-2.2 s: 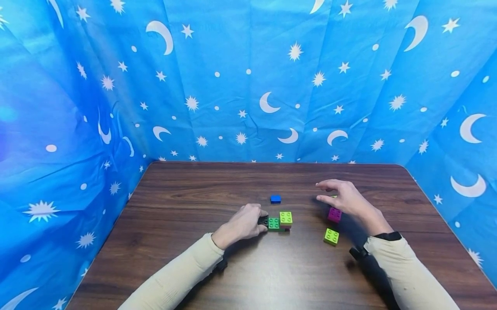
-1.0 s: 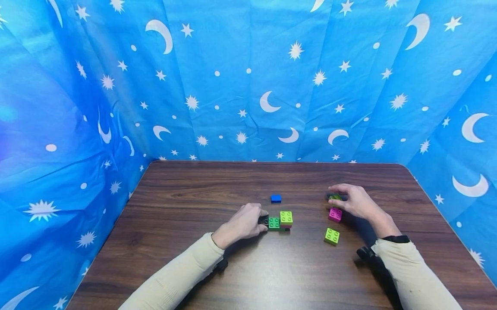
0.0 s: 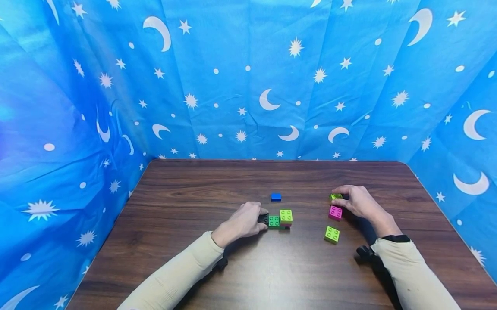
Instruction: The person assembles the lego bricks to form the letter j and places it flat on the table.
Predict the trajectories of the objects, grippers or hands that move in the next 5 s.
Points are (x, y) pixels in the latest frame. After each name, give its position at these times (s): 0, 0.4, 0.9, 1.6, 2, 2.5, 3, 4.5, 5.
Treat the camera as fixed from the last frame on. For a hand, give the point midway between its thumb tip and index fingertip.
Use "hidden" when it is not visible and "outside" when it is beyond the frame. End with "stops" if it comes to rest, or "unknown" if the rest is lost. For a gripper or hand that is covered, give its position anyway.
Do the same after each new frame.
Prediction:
lime green square brick: (336, 197) (336, 198) (337, 198) (333, 196) (326, 196) (317, 197) (307, 198) (291, 207) (287, 210)
right hand: (336, 198) (336, 198) (337, 198) (333, 195) (327, 196) (316, 197) (307, 199) (289, 209) (286, 210)

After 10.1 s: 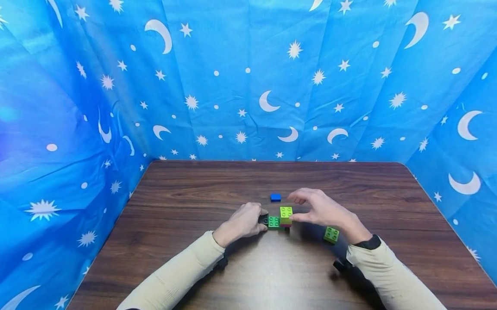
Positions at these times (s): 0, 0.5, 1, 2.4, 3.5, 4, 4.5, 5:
lime green square brick: (331, 234) (331, 234) (331, 234) (329, 238) (323, 233) (319, 228) (315, 223) (309, 217)
right hand: (292, 208) (306, 207) (317, 212) (326, 236) (323, 233) (318, 227) (313, 222) (308, 218)

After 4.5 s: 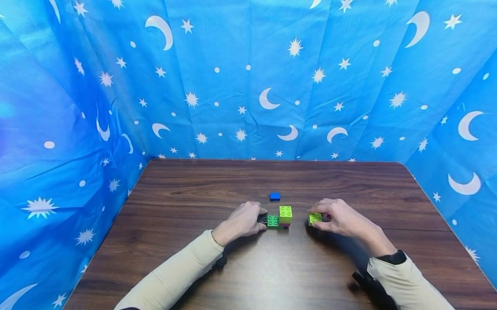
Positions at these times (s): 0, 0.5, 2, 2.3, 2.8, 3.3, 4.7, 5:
lime green square brick: (315, 219) (310, 213) (297, 206) (294, 206) (288, 208) stops
right hand: (313, 219) (308, 214) (294, 207) (291, 207) (286, 208) stops

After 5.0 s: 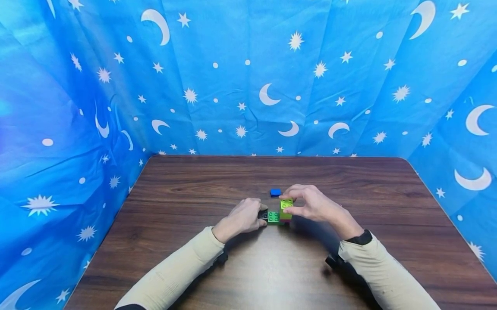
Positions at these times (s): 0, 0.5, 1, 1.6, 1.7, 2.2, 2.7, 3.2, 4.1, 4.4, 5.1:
pink square brick: hidden hidden hidden (334, 210) (334, 210) (334, 210) (335, 206) (327, 203) (305, 193) (300, 193) (289, 198)
right hand: (285, 206) (284, 205) (293, 193) (314, 190) (317, 191) (328, 200) (331, 207) (327, 205) (305, 195) (298, 196) (288, 200)

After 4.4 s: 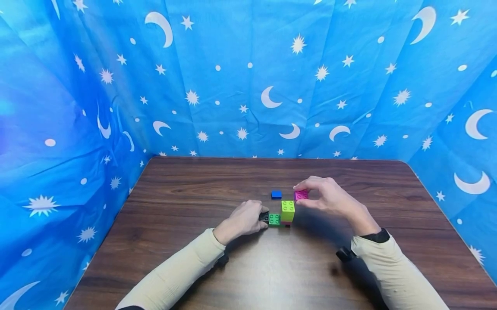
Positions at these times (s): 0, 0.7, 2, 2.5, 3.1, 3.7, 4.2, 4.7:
pink square brick: (301, 195) (290, 200) (288, 202) (289, 204) (288, 204) (288, 196) stops
right hand: (300, 198) (289, 202) (287, 206) (288, 207) (288, 207) (288, 197) stops

